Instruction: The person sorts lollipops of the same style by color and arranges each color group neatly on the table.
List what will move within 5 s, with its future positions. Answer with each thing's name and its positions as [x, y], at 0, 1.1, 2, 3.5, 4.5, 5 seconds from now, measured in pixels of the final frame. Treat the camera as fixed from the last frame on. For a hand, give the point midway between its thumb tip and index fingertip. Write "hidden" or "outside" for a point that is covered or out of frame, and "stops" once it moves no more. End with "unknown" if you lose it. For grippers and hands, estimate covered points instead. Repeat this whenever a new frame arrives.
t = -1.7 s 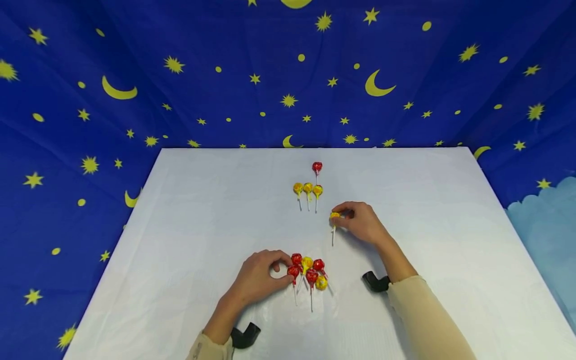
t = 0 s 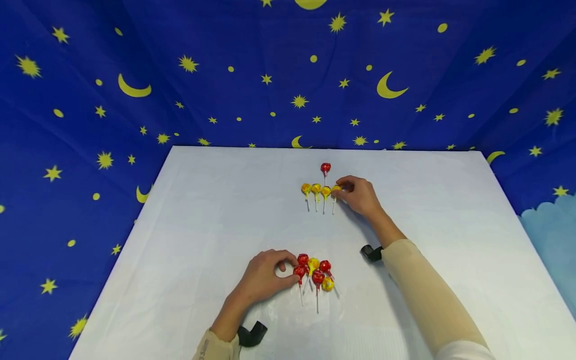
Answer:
red lollipop: [300, 273] [300, 273] [300, 273] [300, 272] [298, 266] [300, 258]
left hand: [296, 272] [295, 272] [296, 271] [298, 270] [296, 265] [298, 258]
right hand: [333, 188] [327, 227] [322, 265] stops

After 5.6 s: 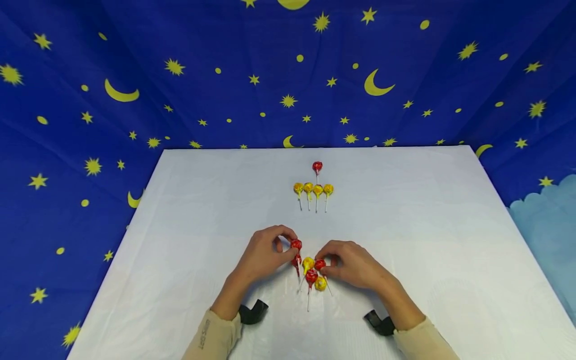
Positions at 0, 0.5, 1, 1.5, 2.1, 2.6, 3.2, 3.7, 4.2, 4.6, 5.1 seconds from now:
red lollipop: [296, 246] [295, 234] [295, 219] [297, 202] [299, 192] [302, 183] [306, 173] [306, 166] stops
left hand: [294, 246] [293, 233] [292, 219] [296, 201] [297, 190] [300, 181] [304, 171] [305, 164] stops

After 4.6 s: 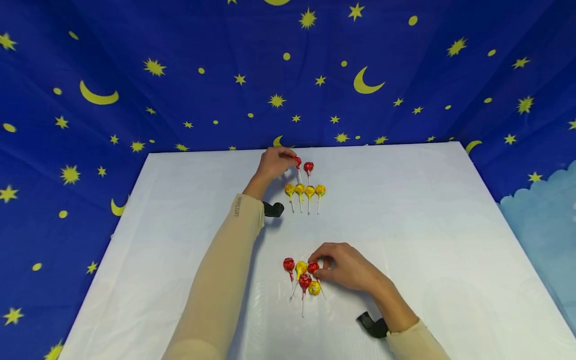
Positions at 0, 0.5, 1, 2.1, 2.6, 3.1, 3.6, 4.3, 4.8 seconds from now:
left hand: [295, 160] [296, 161] [295, 163] [286, 169] [283, 183] [276, 209] [275, 226] [285, 256] [289, 264]

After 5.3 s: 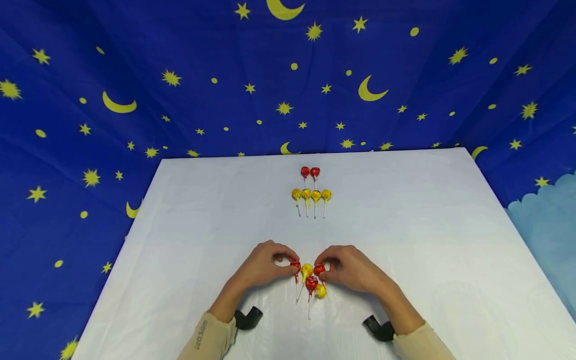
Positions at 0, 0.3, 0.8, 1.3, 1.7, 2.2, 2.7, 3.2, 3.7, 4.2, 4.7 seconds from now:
red lollipop: [319, 270] [320, 268] [324, 258] [329, 231] [330, 213] [328, 198] [328, 183] [327, 174] stops
right hand: [316, 271] [316, 269] [321, 258] [327, 231] [327, 214] [325, 197] [326, 180] [325, 172] stops

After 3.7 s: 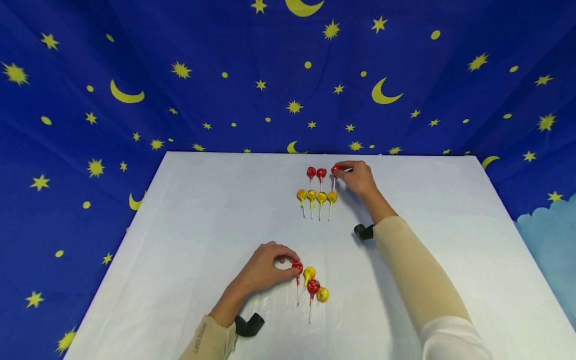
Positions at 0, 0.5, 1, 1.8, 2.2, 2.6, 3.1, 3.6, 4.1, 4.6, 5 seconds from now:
right hand: [333, 169] [331, 170] [331, 170] [332, 170] [334, 171] [339, 172] [334, 186] [330, 200] [332, 208] [328, 218] [325, 229]

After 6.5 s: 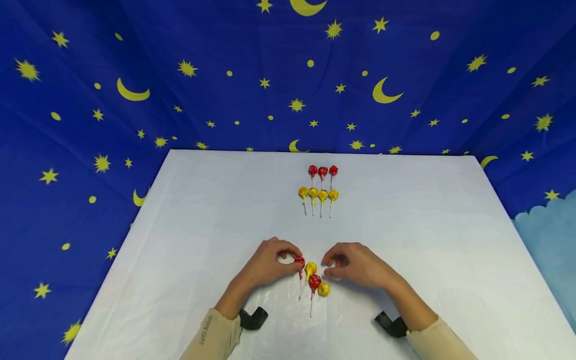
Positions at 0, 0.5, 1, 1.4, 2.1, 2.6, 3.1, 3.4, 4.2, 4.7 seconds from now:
red lollipop: [300, 263] [299, 263] [300, 262] [300, 262] [301, 261] [300, 257] [298, 245] [299, 232] [299, 200] [300, 182]
yellow lollipop: [323, 289] [323, 293] [321, 296] stops
left hand: [299, 262] [299, 262] [300, 262] [299, 262] [300, 261] [299, 256] [297, 244] [298, 230] [298, 198] [300, 180]
right hand: [323, 269] [322, 284] [320, 294] [318, 299] stops

